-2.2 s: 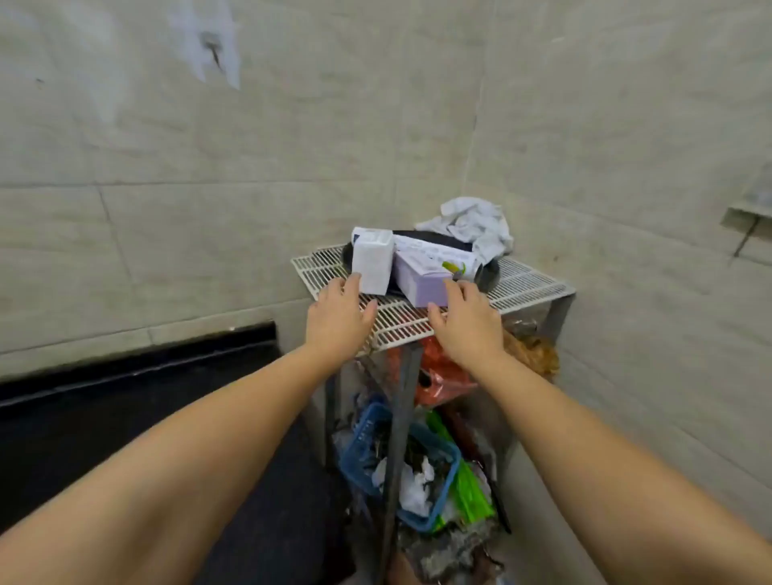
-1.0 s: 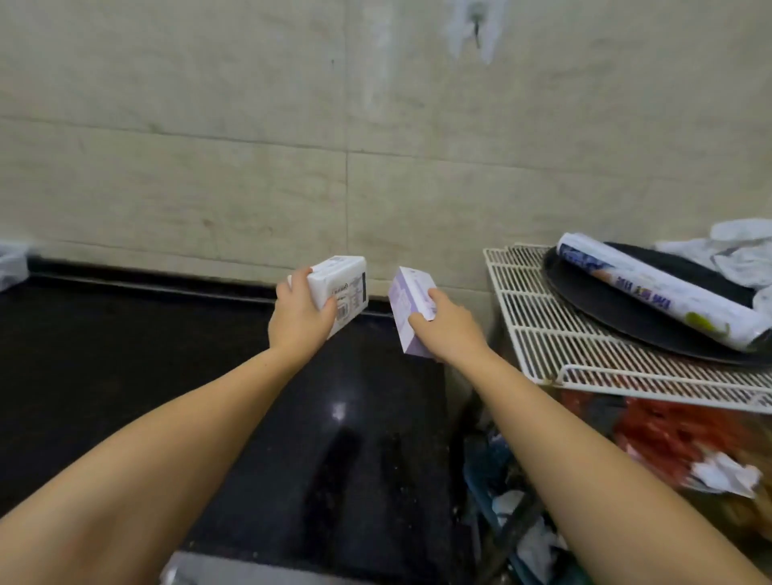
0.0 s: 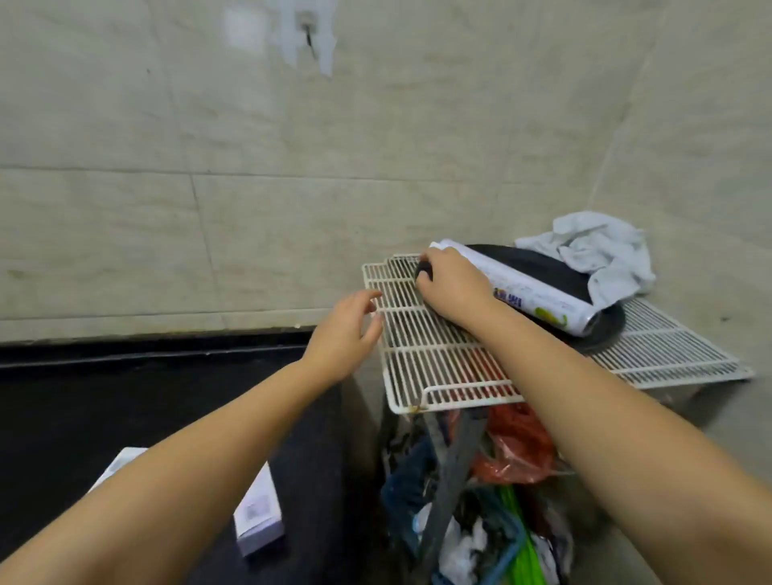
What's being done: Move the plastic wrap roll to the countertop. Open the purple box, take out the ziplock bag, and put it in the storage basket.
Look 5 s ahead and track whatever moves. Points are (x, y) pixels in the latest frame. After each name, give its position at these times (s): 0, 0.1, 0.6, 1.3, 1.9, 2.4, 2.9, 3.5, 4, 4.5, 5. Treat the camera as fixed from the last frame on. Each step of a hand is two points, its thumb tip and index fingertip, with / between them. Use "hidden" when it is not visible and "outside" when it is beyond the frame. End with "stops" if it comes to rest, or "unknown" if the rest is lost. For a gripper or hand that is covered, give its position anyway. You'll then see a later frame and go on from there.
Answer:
purple cardboard box: (257, 509) (257, 509) (257, 509) (257, 509) (245, 470) outside hidden outside outside outside outside
thick plastic wrap roll: (516, 287) (519, 282) (522, 284) (362, 243) (301, 418) outside outside outside outside outside outside
printed paper wrapper: (521, 291) (519, 282) (516, 278) (363, 243) (300, 418) outside outside outside outside outside outside
left hand: (381, 314)/(381, 293) (450, 309)/(450, 297) (483, 312)/(473, 312) (293, 358)/(296, 360) (279, 479)/(232, 456) outside outside outside outside outside outside
right hand: (425, 270)/(425, 265) (470, 280)/(475, 263) (505, 288)/(524, 275) (341, 254)/(344, 255) (288, 423)/(308, 417) outside outside outside outside outside outside

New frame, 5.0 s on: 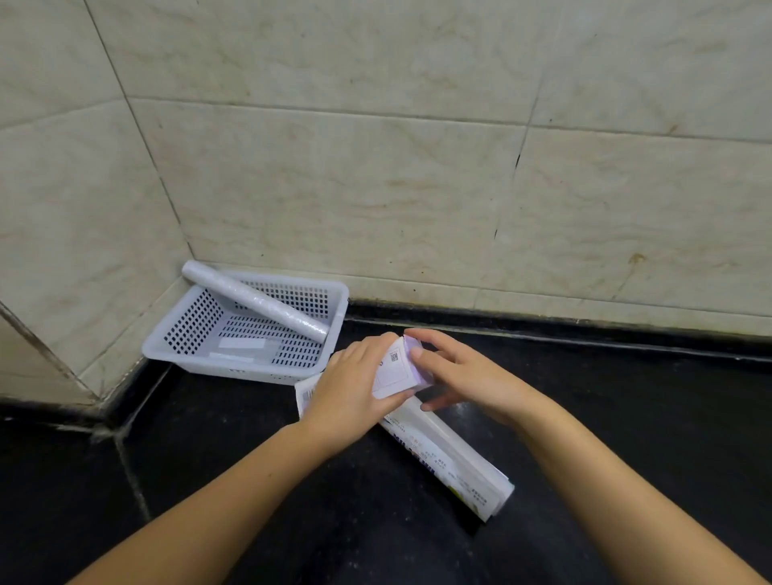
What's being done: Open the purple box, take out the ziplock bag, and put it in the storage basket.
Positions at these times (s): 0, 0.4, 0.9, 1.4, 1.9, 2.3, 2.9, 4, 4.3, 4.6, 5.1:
purple cardboard box: (368, 378) (363, 372) (383, 369) (393, 362) (401, 358) (379, 357) (376, 348) (340, 508) stops
clear ziplock bag bundle: hidden hidden hidden hidden (436, 354) (437, 342) (446, 327) (353, 355) (278, 368) (248, 339) (233, 351)
left hand: (419, 384)/(404, 337) (420, 395)/(418, 340) (427, 404)/(424, 330) (439, 388)/(420, 324) (436, 381)/(417, 315) (433, 373)/(418, 314) (431, 365)/(423, 312) (338, 347)/(340, 338) (280, 353)/(288, 338) (229, 317)/(233, 312) (210, 351)/(213, 368)
right hand: (408, 355)/(399, 331) (426, 368)/(404, 345) (439, 331)/(420, 325) (440, 371)/(430, 352) (469, 352)/(447, 370) (427, 357)/(443, 293) (437, 341)/(456, 280) (392, 372)/(382, 360) (290, 379)/(284, 338) (242, 338)/(239, 336) (244, 355)/(247, 354)

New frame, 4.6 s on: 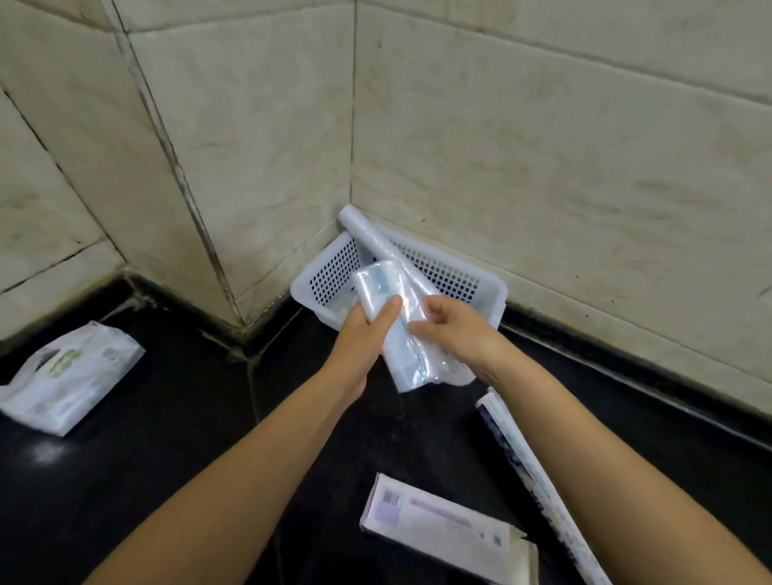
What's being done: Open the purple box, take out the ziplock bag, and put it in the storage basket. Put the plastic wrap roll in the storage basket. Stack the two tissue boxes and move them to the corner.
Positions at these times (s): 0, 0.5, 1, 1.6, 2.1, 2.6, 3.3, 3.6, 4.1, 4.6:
thick plastic wrap roll: (543, 482) (543, 482) (543, 482) (567, 441) (466, 242) (383, 271) (393, 281) stops
printed paper wrapper: (536, 485) (536, 485) (536, 485) (509, 490) (498, 466) stops
clear ziplock bag bundle: (408, 326) (361, 313) (370, 314) stops
left hand: (399, 297)/(401, 290) (353, 316)/(347, 331) (476, 399)/(487, 384) (499, 498)/(488, 498) (398, 340)/(386, 350) (394, 337)/(383, 350) (618, 425)/(606, 423) outside outside outside
right hand: (406, 325)/(405, 323) (375, 324)/(375, 321) (552, 410)/(534, 406) (602, 506)/(619, 457) (477, 306)/(503, 257) (401, 309)/(409, 278) (741, 514)/(749, 480) outside outside outside

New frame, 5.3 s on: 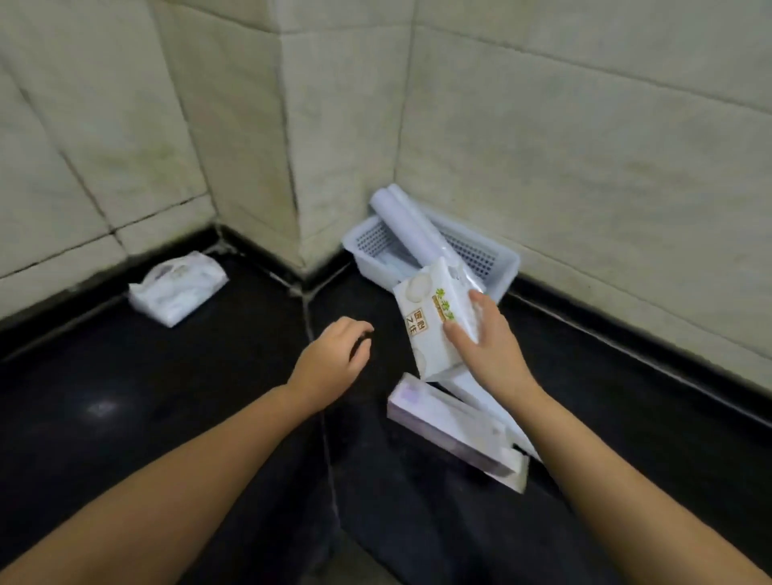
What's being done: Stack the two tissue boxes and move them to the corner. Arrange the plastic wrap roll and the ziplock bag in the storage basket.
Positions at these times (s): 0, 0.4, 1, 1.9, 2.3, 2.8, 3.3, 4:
white rectangular tissue pack: (437, 318) (271, 334) (243, 314) (206, 287) (193, 278) stops
clear ziplock bag bundle: (396, 262) hidden hidden hidden hidden (391, 269) (431, 270) (404, 278)
crumpled soft tissue pack: (179, 287) (172, 283) (239, 318) (185, 251) (176, 249) stops
left hand: (366, 342)/(370, 328) (165, 312)/(145, 284) (218, 349)/(211, 346) (136, 253)/(138, 258) (259, 246)/(240, 217) (376, 245)/(386, 244) (382, 254)/(399, 255) (388, 266)/(384, 275)
right hand: (445, 320)/(462, 290) (250, 318)/(278, 309) (270, 288)/(292, 277) (202, 235)/(204, 241) (355, 236)/(341, 241) (405, 274)/(410, 277) (442, 265)/(441, 264) (402, 283)/(398, 281)

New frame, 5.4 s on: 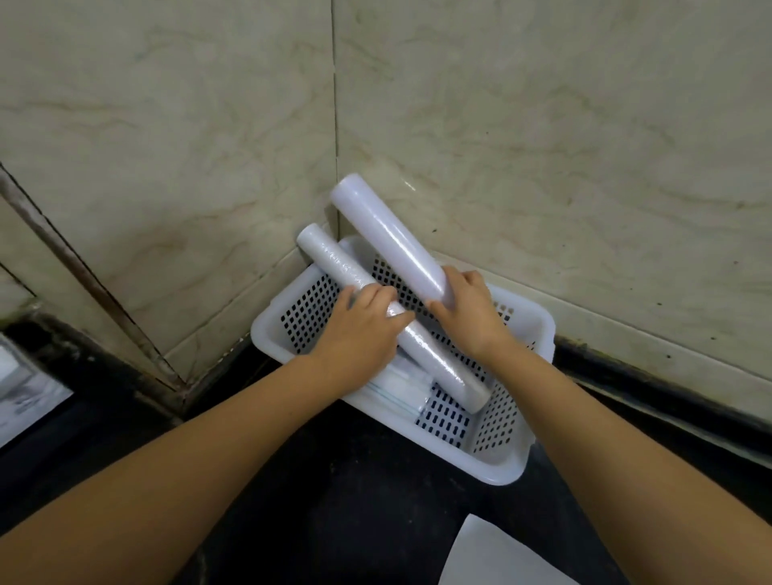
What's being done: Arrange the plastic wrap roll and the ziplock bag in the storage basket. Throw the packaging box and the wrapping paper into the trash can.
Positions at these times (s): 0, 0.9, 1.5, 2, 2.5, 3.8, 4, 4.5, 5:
thick plastic wrap roll: (410, 259) (421, 292) (421, 292) (421, 292) (421, 292) hidden hidden hidden hidden
printed paper wrapper: (501, 557) (501, 557) outside outside outside hidden hidden hidden hidden
clear ziplock bag bundle: (396, 386) (381, 378) (382, 382) (382, 382) (382, 382) hidden hidden hidden hidden
left hand: (388, 331)/(407, 307) (355, 356)/(385, 352) outside outside outside unknown
right hand: (430, 296)/(434, 269) (396, 378)/(382, 349) outside/(587, 570) outside unknown

